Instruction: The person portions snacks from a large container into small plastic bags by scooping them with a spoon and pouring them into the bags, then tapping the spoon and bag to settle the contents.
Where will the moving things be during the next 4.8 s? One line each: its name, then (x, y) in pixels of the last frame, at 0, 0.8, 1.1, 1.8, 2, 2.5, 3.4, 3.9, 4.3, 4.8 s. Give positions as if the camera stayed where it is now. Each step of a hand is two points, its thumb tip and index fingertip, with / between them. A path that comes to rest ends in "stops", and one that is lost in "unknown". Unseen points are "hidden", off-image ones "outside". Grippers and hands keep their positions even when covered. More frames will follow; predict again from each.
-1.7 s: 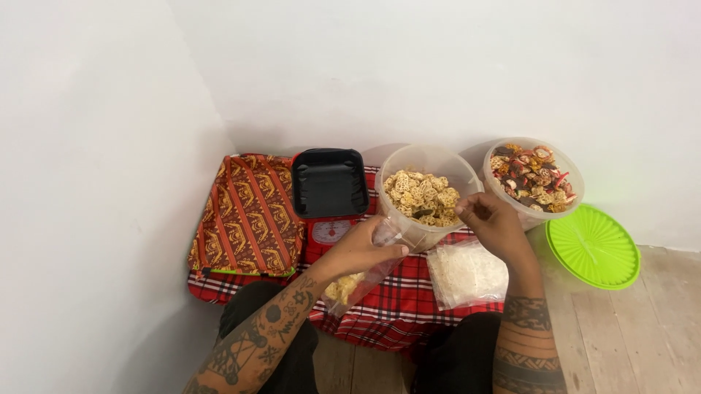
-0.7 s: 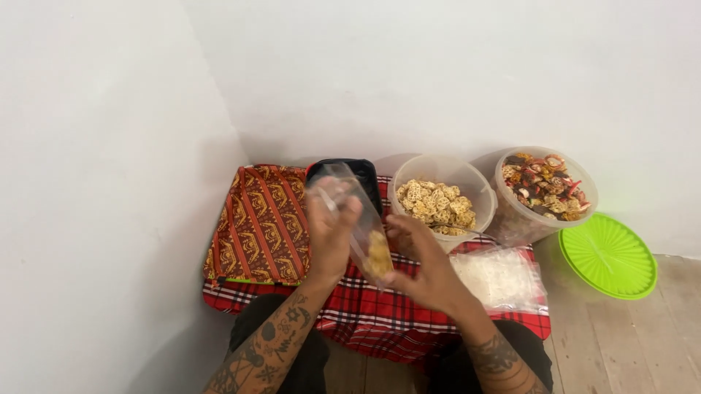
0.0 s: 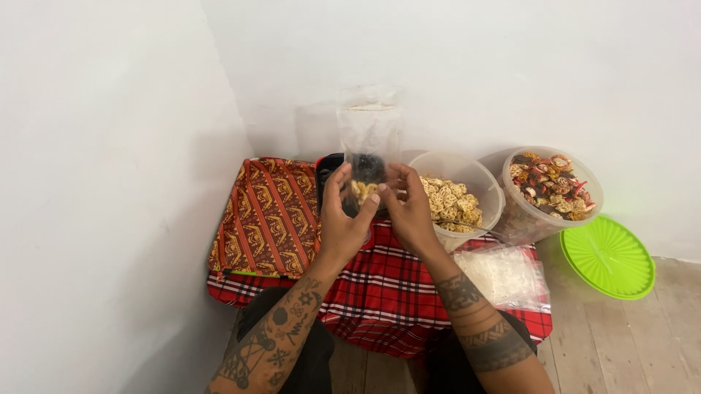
clear plastic snack pouch: (369, 153) (346, 167) stops
left hand: (375, 196)/(349, 164) (369, 201)/(333, 171) (376, 208)/(364, 189) (393, 287)/(398, 262) (389, 298)/(390, 266) (386, 300)/(383, 265) (378, 307)/(373, 271) (377, 310)/(371, 274) (360, 273)/(373, 267) (344, 260)/(355, 263)
right hand: (380, 186)/(390, 166) (365, 201)/(373, 169) (382, 203)/(383, 191) (410, 295)/(410, 287) (410, 295)/(409, 286) (413, 291)/(409, 283) (412, 290)/(407, 280) (419, 292)/(414, 284) (438, 278)/(429, 278) (450, 275)/(450, 290)

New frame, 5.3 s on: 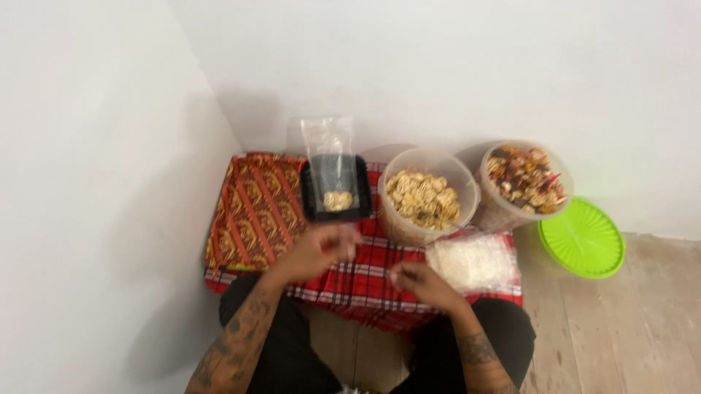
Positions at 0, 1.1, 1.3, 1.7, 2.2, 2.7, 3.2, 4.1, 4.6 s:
clear plastic snack pouch: (332, 165) (355, 168) (377, 178) (379, 191) (355, 195) (354, 199) (358, 205) (365, 203) (366, 202)
metal spoon: (445, 228) (445, 228) (445, 228) (445, 228) (445, 228) (443, 227) (436, 220) (434, 211) (432, 214)
left hand: (353, 251)/(357, 244) (356, 198)/(335, 170) (377, 211)/(345, 169) (397, 235)/(359, 176) (386, 229)/(344, 172) (378, 214)/(346, 175) (380, 219)/(349, 181) (384, 228)/(353, 183) (388, 227)/(357, 181)
right hand: (395, 278)/(389, 280) (375, 191)/(378, 180) (392, 209)/(397, 196) (387, 238)/(386, 221) (465, 204)/(464, 207) (455, 226)/(470, 224) (444, 223)/(443, 217) (460, 204)/(457, 206) (450, 207)/(448, 210)

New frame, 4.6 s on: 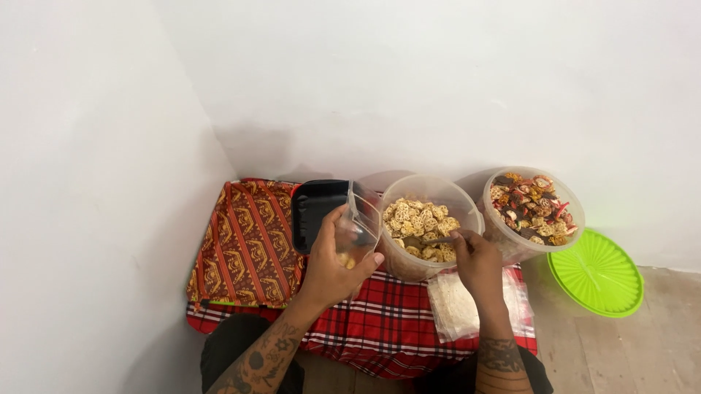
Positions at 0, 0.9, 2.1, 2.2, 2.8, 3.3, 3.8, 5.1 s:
clear plastic snack pouch: (358, 230) (361, 233) (376, 255) (378, 256) (379, 255) (380, 258) (381, 260) (386, 273)
metal spoon: (434, 241) (424, 239) (455, 232) (452, 234) (450, 234) (399, 259) (405, 254) (407, 256)
left hand: (381, 260)/(347, 207) (382, 261)/(352, 211) (387, 274)/(358, 232) (387, 278)/(359, 232) (388, 281)/(364, 236) (388, 286)/(369, 238) (384, 285)/(370, 238) (400, 307)/(382, 248)
right hand: (453, 234)/(451, 237) (452, 236)/(448, 233) (504, 229)/(492, 224) (501, 229)/(489, 224) (504, 230)/(493, 226) (421, 247)/(418, 244) stops

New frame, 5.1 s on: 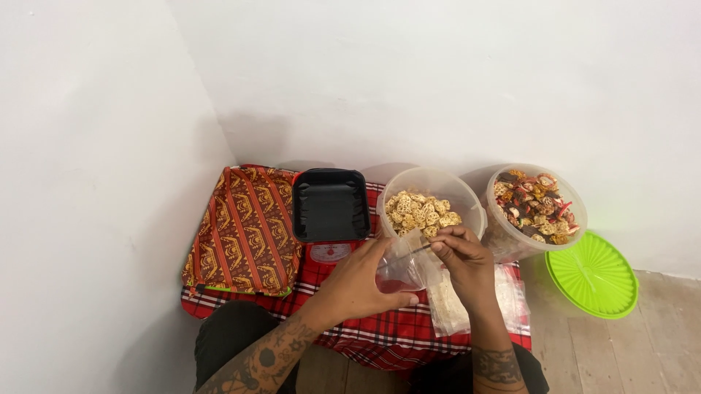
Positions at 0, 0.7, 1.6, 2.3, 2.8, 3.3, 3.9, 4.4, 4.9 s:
metal spoon: (414, 252) (406, 262) (407, 262) (408, 256) (407, 266) (402, 261) stops
left hand: (408, 303)/(391, 242) (400, 295)/(389, 241) (399, 288)/(384, 234) stops
right hand: (433, 243)/(431, 238) (414, 267)/(411, 257) (421, 263)/(420, 252) (424, 254)/(424, 246) (417, 265)/(413, 256) (417, 265)/(413, 255) (418, 258)/(416, 249) (409, 266)/(408, 256) (410, 264)/(410, 256)

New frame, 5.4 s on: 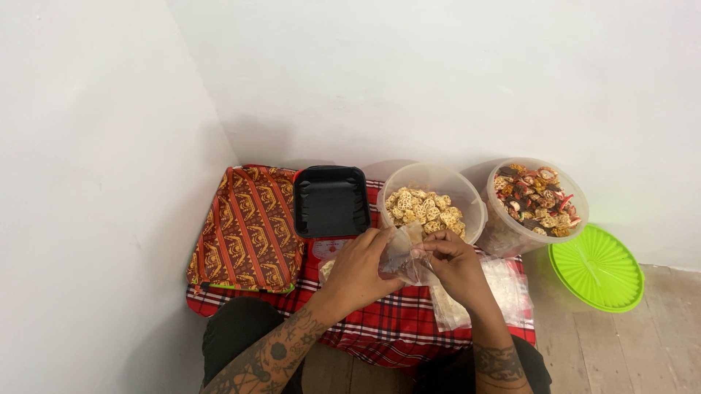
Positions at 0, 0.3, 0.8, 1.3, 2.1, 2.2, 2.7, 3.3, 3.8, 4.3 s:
clear plastic snack pouch: (396, 258) (396, 258) (395, 259) (386, 261) (386, 258) (385, 257) (381, 251) (365, 240) (369, 240) (374, 242)
metal spoon: (404, 259) (404, 259) (410, 258) (450, 233) (441, 227) (439, 227) (432, 230) (443, 225) (434, 227) (426, 231)
left hand: (400, 282)/(390, 233) (400, 282)/(390, 231) (402, 280)/(392, 232) (407, 284)/(392, 240) (405, 280)/(388, 232) (405, 279)/(388, 232) (406, 273)/(386, 224) (394, 243)/(364, 206) (396, 247)/(367, 207) (401, 250)/(371, 210)
right hand: (413, 255)/(414, 248) (413, 255)/(413, 247) (424, 253)/(422, 245) (501, 219)/(501, 220) (466, 227)/(459, 222) (461, 227)/(454, 223) (454, 229)/(448, 225) (486, 221)/(476, 217) (457, 222)/(453, 220) (441, 223)/(438, 226)

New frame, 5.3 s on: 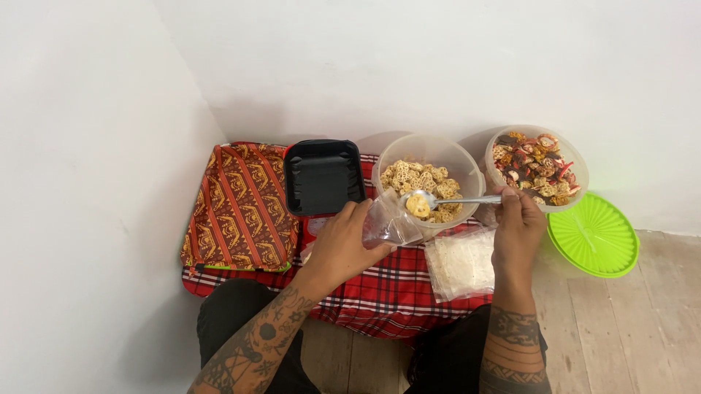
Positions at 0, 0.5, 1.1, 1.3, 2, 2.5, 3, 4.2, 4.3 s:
clear plastic snack pouch: (383, 224) (386, 230) (390, 233) (389, 231) (387, 236) (389, 238) (389, 238) (376, 263) (378, 260)
metal spoon: (453, 200) (403, 224) (405, 232) (410, 228) (400, 235) (400, 236) (402, 235) (403, 238) (405, 230)
left hand: (389, 249)/(369, 204) (394, 251)/(375, 206) (395, 259)/(382, 209) (395, 259)/(382, 209) (392, 260)/(385, 209) (395, 262)/(388, 211) (396, 255)/(387, 208) (404, 277)/(398, 234) (410, 275)/(399, 233)
right hand: (509, 192)/(495, 188) (426, 211)/(426, 206) (414, 225)/(413, 219) (427, 224)/(426, 213) (412, 232)/(410, 224) (409, 236)/(407, 226) (417, 230)/(417, 218) (415, 238)/(413, 229) (425, 223)/(426, 215)

